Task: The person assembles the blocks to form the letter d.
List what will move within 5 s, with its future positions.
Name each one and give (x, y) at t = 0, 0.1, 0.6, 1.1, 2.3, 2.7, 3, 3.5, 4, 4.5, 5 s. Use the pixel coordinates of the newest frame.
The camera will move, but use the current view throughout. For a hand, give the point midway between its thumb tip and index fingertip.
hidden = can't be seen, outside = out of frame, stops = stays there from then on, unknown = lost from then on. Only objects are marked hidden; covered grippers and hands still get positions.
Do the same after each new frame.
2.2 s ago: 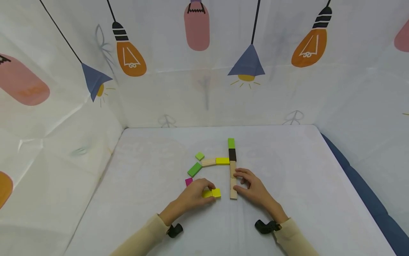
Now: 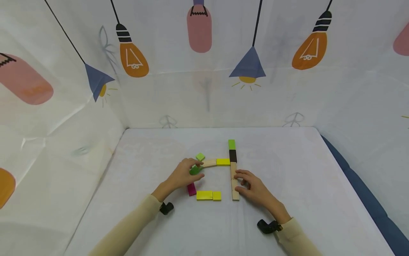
small light green square block: (201, 156) (201, 156) (201, 156) (201, 157) (199, 154) (212, 169) (221, 184) (227, 194) stops
left hand: (204, 172) (201, 166) (200, 155) (201, 157) (198, 157) (211, 173) (221, 187) (227, 198) (225, 199) (228, 199) (220, 197)

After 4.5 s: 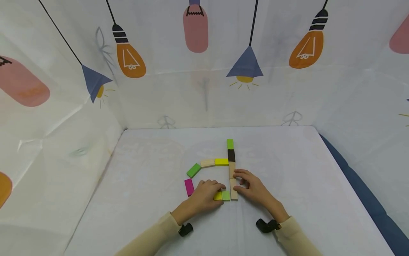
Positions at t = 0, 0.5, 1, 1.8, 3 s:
left hand: (226, 199) (218, 196) (215, 197) (189, 191) (189, 177)

